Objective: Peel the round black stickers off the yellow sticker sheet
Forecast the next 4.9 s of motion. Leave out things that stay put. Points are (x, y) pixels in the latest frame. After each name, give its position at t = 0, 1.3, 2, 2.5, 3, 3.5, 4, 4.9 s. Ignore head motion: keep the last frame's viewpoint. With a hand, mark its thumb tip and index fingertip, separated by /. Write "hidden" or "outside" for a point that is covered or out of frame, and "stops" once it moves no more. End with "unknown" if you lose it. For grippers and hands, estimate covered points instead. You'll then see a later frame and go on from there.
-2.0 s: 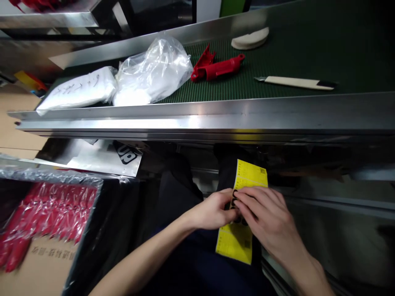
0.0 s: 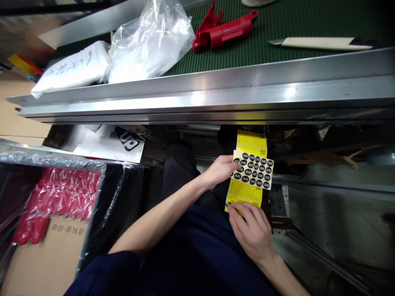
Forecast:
pale yellow sheet of round black stickers: (253, 170) (244, 178) (250, 171) (251, 172) (251, 171) (246, 180) (249, 187) (252, 160)
round black sticker: (229, 206) (230, 233) stops
round black sticker: hidden (250, 164) (238, 193) (231, 191) (235, 211) stops
round black sticker: hidden hidden hidden hidden hidden (255, 168) (255, 176) (240, 183)
left hand: (243, 166)/(245, 167) (247, 176)/(257, 174) (244, 168)/(247, 171) (245, 168)/(246, 170) (246, 167)/(246, 171) (243, 181)/(251, 177) (244, 184)/(253, 178) (243, 159)/(244, 162)
right hand: (234, 214)/(227, 209) (252, 177)/(249, 167) (245, 200)/(243, 197) (234, 200)/(232, 194) (235, 203)/(232, 200) (256, 178)/(255, 170) (260, 180)/(257, 179) (241, 187)/(240, 182)

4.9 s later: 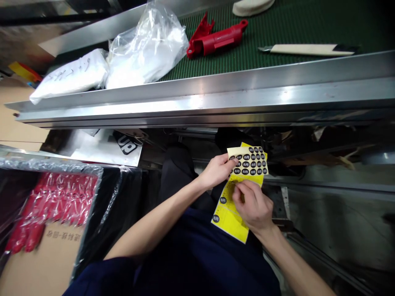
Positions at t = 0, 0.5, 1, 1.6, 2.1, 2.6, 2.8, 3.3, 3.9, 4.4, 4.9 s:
pale yellow sheet of round black stickers: (248, 162) (249, 162) (249, 163) (247, 172) (240, 177) (240, 181) (244, 186) (241, 183) (246, 187) (244, 206) (239, 208)
round black sticker: hidden hidden hidden (255, 161) (248, 165) (247, 170) (252, 170) (247, 175) (259, 172) (259, 178) (244, 181)
left hand: (239, 161)/(241, 164) (238, 161)/(242, 164) (240, 161)/(243, 164) (241, 170)/(242, 172) (245, 174)/(242, 172) (242, 176)/(240, 174) (243, 178)/(241, 176) (245, 179)/(243, 177) (247, 185)/(244, 183) (239, 206)/(239, 207) (236, 208)/(236, 208)
right hand: (238, 189)/(237, 184) (235, 189)/(234, 185) (232, 193)/(233, 191) (254, 181)/(253, 170) (248, 174)/(247, 165) (247, 175)/(245, 171) (253, 173)/(250, 169) (248, 182)/(246, 176) (263, 179)/(261, 177) (260, 184)/(258, 180) (247, 189)/(245, 184)

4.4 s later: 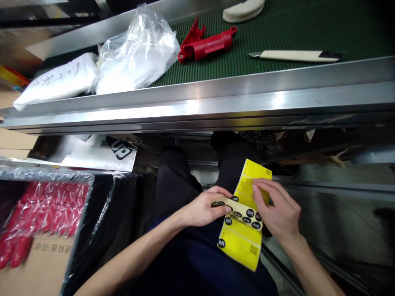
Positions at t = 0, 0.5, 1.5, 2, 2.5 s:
pale yellow sheet of round black stickers: (239, 211) (234, 213) (224, 198) (233, 203) (234, 216)
round black sticker: (253, 183) (239, 185) (243, 184) stops
round black sticker: hidden hidden (235, 191) (242, 197) (246, 167)
left hand: (234, 212)/(235, 212) (231, 214)/(232, 213) (233, 199)/(223, 194) (235, 210)/(234, 204) (234, 216)/(240, 202)
right hand: (255, 188)/(252, 184) (242, 193)/(240, 188) (237, 200)/(234, 193) (252, 198)/(248, 197) (249, 173)/(246, 169)

